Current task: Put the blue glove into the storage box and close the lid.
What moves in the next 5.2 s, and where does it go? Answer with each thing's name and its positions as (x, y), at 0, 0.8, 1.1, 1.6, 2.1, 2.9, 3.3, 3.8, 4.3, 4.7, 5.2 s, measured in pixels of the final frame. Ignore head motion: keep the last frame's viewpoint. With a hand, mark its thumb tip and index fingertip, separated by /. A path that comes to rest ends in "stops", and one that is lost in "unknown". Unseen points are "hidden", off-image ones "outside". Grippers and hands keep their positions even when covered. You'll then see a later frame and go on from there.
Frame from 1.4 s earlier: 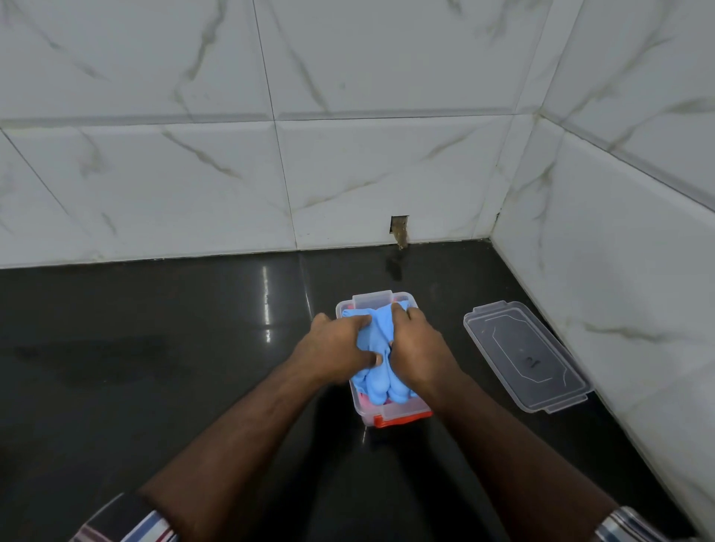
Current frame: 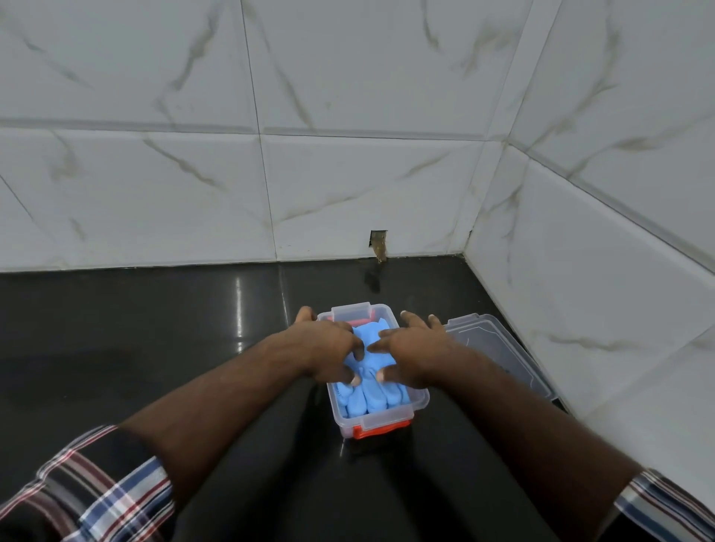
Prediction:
blue glove: (371, 371) (363, 372) (359, 349) (282, 345) stops
clear plastic storage box: (372, 373) (365, 372) (365, 363) (282, 352) stops
clear plastic lid: (499, 355) (499, 355) (499, 355) (499, 355) (499, 355) (452, 395) (448, 346) (306, 301) (272, 332) (279, 338) (282, 339)
left hand: (357, 377)/(361, 352) (340, 356)/(357, 350) (303, 356)/(326, 353) (259, 378)/(269, 364) (420, 375)/(429, 350) (406, 369)/(398, 351) (388, 324)/(392, 316) (228, 310)/(242, 287) (212, 327)/(222, 305) (218, 337)/(232, 311) (225, 337)/(240, 317)
right hand: (373, 376)/(369, 344) (367, 372)/(362, 346) (320, 395)/(336, 373) (299, 381)/(294, 369) (444, 359)/(447, 355) (492, 413)/(499, 393) (504, 356)/(506, 349) (385, 311)/(376, 294) (343, 330)/(339, 318) (341, 338)/(345, 326) (343, 332)/(348, 320)

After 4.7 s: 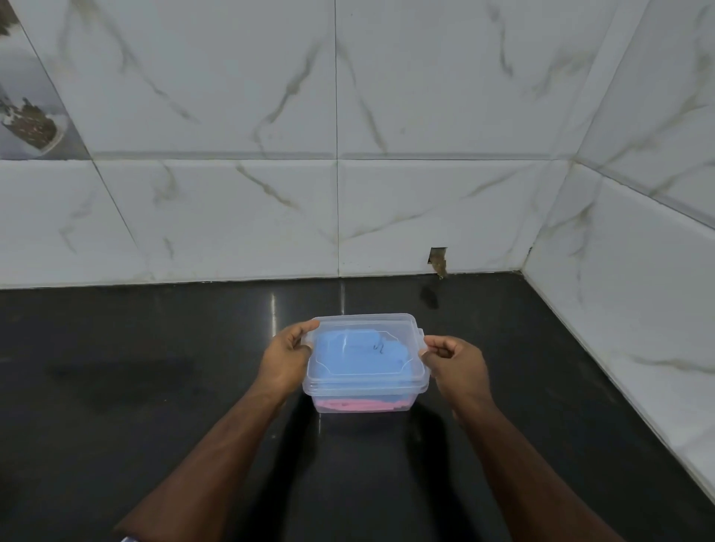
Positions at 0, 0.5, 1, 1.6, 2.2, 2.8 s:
left hand: (307, 349)/(317, 324) (313, 349)/(324, 330) (321, 347)/(321, 323) (362, 342)/(344, 311) (363, 342)/(345, 311) (364, 376)/(354, 357)
right hand: (422, 353)/(424, 341) (424, 347)/(425, 335) (424, 349)/(426, 332) (374, 343)/(384, 314) (376, 343)/(383, 316) (402, 402)/(383, 382)

